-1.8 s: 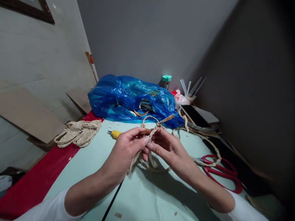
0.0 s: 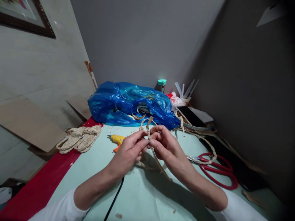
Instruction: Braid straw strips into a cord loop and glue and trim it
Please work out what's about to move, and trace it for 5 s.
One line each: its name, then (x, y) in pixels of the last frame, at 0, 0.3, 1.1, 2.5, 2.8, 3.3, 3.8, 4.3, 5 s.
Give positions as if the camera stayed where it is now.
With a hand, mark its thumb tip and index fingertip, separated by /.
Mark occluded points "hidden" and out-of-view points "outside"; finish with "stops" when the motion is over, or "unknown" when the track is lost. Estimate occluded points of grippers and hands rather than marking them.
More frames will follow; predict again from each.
short braided straw piece: (149, 135) (142, 138) (146, 137) (151, 138) (152, 134) (148, 135) (138, 137) (138, 138) (141, 137)
left hand: (152, 137)/(152, 142) (145, 138)/(147, 143) (152, 141)/(147, 143) (146, 148)/(149, 150) (149, 153)/(155, 149) (148, 138)/(150, 139) (140, 134)/(139, 141) (145, 135)/(141, 138) (147, 139)/(140, 147)
right hand: (150, 139)/(150, 136) (150, 141)/(148, 140) (146, 142)/(145, 140) (148, 140)/(155, 143) (150, 137)/(155, 142) (150, 136)/(152, 142) (143, 149)/(142, 152) (142, 151)/(143, 157) (149, 144)/(146, 142)

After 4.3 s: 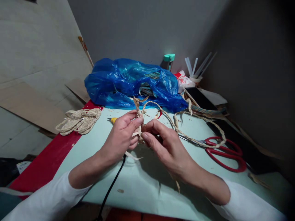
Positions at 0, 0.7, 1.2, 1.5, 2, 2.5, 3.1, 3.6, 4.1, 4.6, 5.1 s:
short braided straw piece: (139, 120) (143, 118) (143, 116) (154, 122) (159, 117) (152, 114) (157, 114) (158, 110) (155, 113) (158, 116) (157, 112)
left hand: (147, 117)/(142, 120) (149, 121)/(141, 130) (148, 123)/(146, 131) (153, 131)/(148, 142) (154, 128)/(152, 141) (147, 123)/(146, 118) (147, 129)/(148, 135) (153, 136)/(156, 135) (150, 123)/(154, 120) (149, 123)/(152, 125) (153, 116)/(156, 118)
right hand: (144, 134)/(145, 140) (151, 127)/(149, 125) (150, 147)/(144, 153) (155, 116)/(156, 118) (167, 106)/(165, 114) (147, 125)/(148, 128) (152, 122)/(157, 128) (154, 119)/(159, 124) (149, 127)/(152, 126) (149, 124)/(151, 123) (158, 123)/(158, 125)

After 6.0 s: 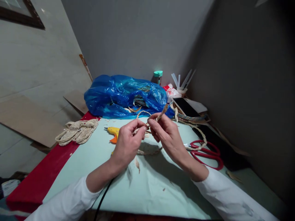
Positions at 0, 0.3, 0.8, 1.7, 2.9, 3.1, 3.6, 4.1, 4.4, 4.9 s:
short braided straw piece: (153, 122) (156, 125) (156, 120) (161, 109) (155, 99) (157, 98) (162, 105) (162, 105) (159, 104) (168, 112)
red-handled scissors: (203, 153) (203, 153) (203, 153) (200, 152) (187, 142) (185, 140) (173, 139) (174, 140) stops
left hand: (146, 126)/(146, 132) (152, 131)/(151, 141) (150, 122)/(146, 132) (158, 113)/(155, 120) (153, 103)/(152, 108) (154, 101)/(155, 108) (157, 106)/(156, 113) (157, 108)/(156, 115) (155, 105)/(155, 113) (163, 113)/(162, 121)
right hand: (149, 122)/(151, 124) (157, 114)/(154, 125) (164, 107)/(159, 117) (207, 143)/(201, 141) unknown

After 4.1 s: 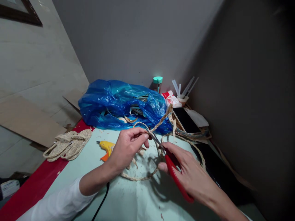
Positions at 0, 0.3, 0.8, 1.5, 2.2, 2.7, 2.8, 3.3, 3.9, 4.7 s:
short braided straw piece: (158, 125) (154, 123) (164, 133) (154, 122) (166, 133) (164, 146) (164, 146) (164, 146) (161, 140) (138, 146)
red-handled scissors: (170, 163) (170, 161) (171, 164) (173, 165) (171, 167) (170, 181) (175, 181) (194, 153) (192, 157) (188, 155)
left hand: (149, 133)/(148, 141) (148, 130)/(147, 138) (156, 140)/(154, 149) (149, 132)/(148, 139) (155, 145)/(154, 155) (156, 151)/(155, 160) (159, 159)/(156, 170) outside (153, 142)/(156, 146) (144, 142)/(147, 148)
right hand: (158, 162)/(161, 154) (159, 160)/(161, 153) (157, 162)/(160, 157) (161, 161)/(165, 163) (157, 164)/(162, 167) (161, 173)/(169, 182) (164, 171)/(173, 181) (187, 151)/(185, 146) (191, 157)/(192, 157) (183, 153)/(183, 149)

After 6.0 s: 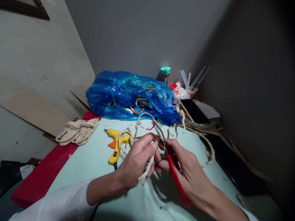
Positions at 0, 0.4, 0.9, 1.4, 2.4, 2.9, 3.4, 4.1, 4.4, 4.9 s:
short braided straw piece: (149, 163) (149, 164) (151, 172) (100, 125) (136, 145) (127, 149) (127, 146) (132, 144) (135, 153) (137, 159)
red-handled scissors: (171, 163) (169, 165) (170, 166) (189, 145) (192, 148) stops
left hand: (159, 141)/(159, 149) (156, 140)/(157, 151) (160, 145)/(156, 158) (108, 111)/(113, 117) (140, 148)/(139, 157) (133, 143)/(136, 148) (129, 144)/(137, 139) (134, 147)/(138, 136) (132, 153)/(139, 150) (129, 162)/(140, 158)
right hand: (160, 160)/(162, 154) (158, 161)/(161, 158) (162, 157)/(163, 155) (193, 148)/(192, 146) (145, 136)/(145, 137) (136, 161)/(123, 158) (129, 161)/(122, 158) (139, 148)/(138, 147) (139, 157)/(140, 157) (144, 164)/(137, 157)

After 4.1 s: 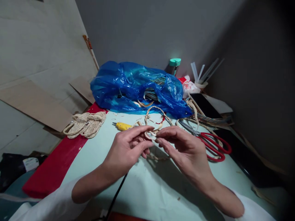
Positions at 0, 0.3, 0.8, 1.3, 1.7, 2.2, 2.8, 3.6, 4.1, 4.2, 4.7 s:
short braided straw piece: (151, 136) (154, 145) (156, 151) (156, 147) (160, 137) (160, 135) (162, 143) (166, 134) (178, 126) (178, 127) (178, 133)
long braided straw cord: (170, 123) (170, 123) (170, 123) (170, 123) (170, 123) (179, 126) (184, 122) (172, 126) (171, 134) (172, 134) (174, 142)
left hand: (154, 140)/(155, 129) (150, 145)/(158, 143) (148, 155)/(161, 150) (143, 138)/(146, 137) (128, 121)/(129, 123) (137, 122)/(136, 124) (142, 116)/(141, 117) (147, 122)/(150, 119) (153, 127)/(156, 128) (153, 129)/(157, 129) (160, 151)/(164, 150)
right hand: (160, 140)/(159, 139) (160, 150)/(161, 150) (165, 156)/(159, 150) (166, 152)/(163, 148) (169, 142)/(168, 142) (168, 140)/(167, 142) (168, 144)/(167, 145) (180, 146)/(173, 140) (186, 131)/(186, 129) (187, 130)/(187, 129) (189, 134)/(187, 133)

